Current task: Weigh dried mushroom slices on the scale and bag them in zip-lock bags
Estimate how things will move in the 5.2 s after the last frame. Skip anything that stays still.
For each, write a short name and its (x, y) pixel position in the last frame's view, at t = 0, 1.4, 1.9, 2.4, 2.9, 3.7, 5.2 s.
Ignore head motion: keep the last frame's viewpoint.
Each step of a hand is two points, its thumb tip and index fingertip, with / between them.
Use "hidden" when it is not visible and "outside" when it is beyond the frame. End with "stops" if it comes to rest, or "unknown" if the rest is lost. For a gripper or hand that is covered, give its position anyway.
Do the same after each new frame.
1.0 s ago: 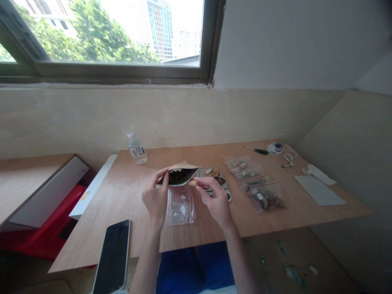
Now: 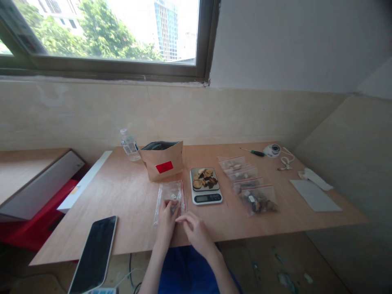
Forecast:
kraft paper pouch with red label: (162, 160) (170, 173) (172, 178) (174, 180) (168, 162) stops
clear zip-lock bag: (170, 202) (170, 202) (170, 202) (170, 202) (170, 202) (168, 205) (181, 200)
left hand: (179, 205)/(178, 203) (160, 176)/(160, 173) (166, 195)/(167, 189) (165, 192)/(164, 186) (156, 163)/(147, 155) (175, 206)/(174, 208) (165, 207)/(164, 210)
right hand: (186, 219)/(177, 221) (183, 204)/(174, 191) unknown

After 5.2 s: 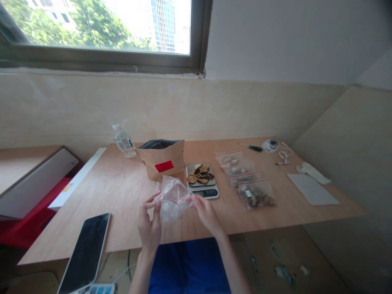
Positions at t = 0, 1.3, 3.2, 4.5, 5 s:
clear zip-lock bag: (173, 196) (192, 189) hidden (175, 197) (175, 202)
few dried mushroom slices: hidden hidden (200, 168) (198, 167) (174, 183)
left hand: (158, 204)/(156, 207) (180, 185)/(182, 188) unknown
right hand: (196, 193)/(188, 197) (205, 170)/(203, 166) (192, 175)/(191, 171) (198, 166)/(197, 165) (179, 182)/(173, 178)

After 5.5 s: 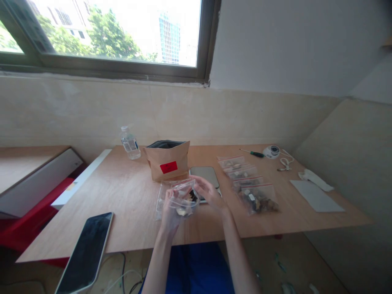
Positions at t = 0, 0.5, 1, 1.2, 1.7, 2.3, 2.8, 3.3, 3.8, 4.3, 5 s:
clear zip-lock bag: (183, 200) (198, 202) (198, 204) (196, 206) (199, 208) (197, 208) (190, 211) (190, 208) stops
bunch of dried mushroom slices: (186, 204) (200, 205) (200, 210) (198, 213) (202, 214) (197, 211) (192, 214) (191, 210) stops
left hand: (177, 190)/(180, 191) (186, 196)/(190, 194) (179, 194)/(184, 195) (175, 194)/(179, 193) (177, 196)/(181, 196) (185, 201)/(188, 200) (182, 203)/(182, 202) (177, 200)/(178, 199) (182, 202)/(183, 200) (181, 202)/(181, 201) (183, 201)/(184, 198)
right hand: (195, 186)/(189, 178) (215, 186)/(211, 185) (220, 191)/(211, 192) (214, 196)/(209, 195) (221, 198)/(219, 198) (197, 201)/(193, 195) (187, 201)/(186, 205) (193, 195)/(191, 202) (190, 199)/(190, 202) (194, 198)/(194, 203) (201, 197)/(198, 203)

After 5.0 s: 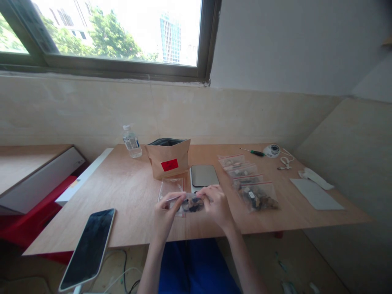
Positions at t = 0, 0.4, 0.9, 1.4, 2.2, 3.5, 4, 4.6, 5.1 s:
kraft paper pouch with red label: (168, 158) (168, 158) (168, 158) (168, 158) (168, 158) (168, 158) (171, 164) (176, 176) (172, 175)
clear zip-lock bag: (190, 203) (190, 206) (192, 205) (192, 207) (196, 207) (261, 211) (257, 199) stops
bunch of dried mushroom slices: (192, 205) (191, 209) (193, 208) (193, 210) (196, 213) (259, 216) (258, 204) stops
left hand: (183, 198)/(184, 195) (184, 199)/(184, 197) (184, 199)/(185, 197) (187, 199)/(188, 199) (183, 196)/(187, 195) (156, 173)/(156, 169) (162, 157)/(163, 154) (177, 196)/(180, 187) (166, 186)/(167, 179)
right hand: (201, 194)/(198, 200) (196, 194)/(193, 201) (205, 194)/(201, 201) (201, 196)/(197, 203) (213, 193)/(209, 194) (258, 207)/(274, 200) (211, 191)/(208, 178) unknown

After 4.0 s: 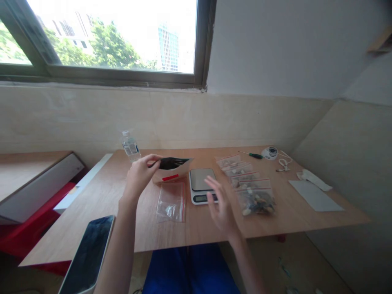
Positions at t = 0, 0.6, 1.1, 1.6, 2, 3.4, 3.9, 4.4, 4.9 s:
kraft paper pouch with red label: (170, 168) (175, 180) (171, 179) (172, 179) (170, 174) (168, 176) (170, 181) (170, 179) (170, 175)
handful of dried mushroom slices: hidden hidden hidden (175, 193) (206, 173) (204, 177) stops
left hand: (161, 161)/(163, 159) (176, 200)/(180, 191) (165, 191)/(167, 183) (167, 188)/(170, 181) (166, 182)/(167, 176) (160, 188)/(161, 182) (167, 199)/(168, 192) (168, 195)/(169, 189) (165, 185)/(166, 180)

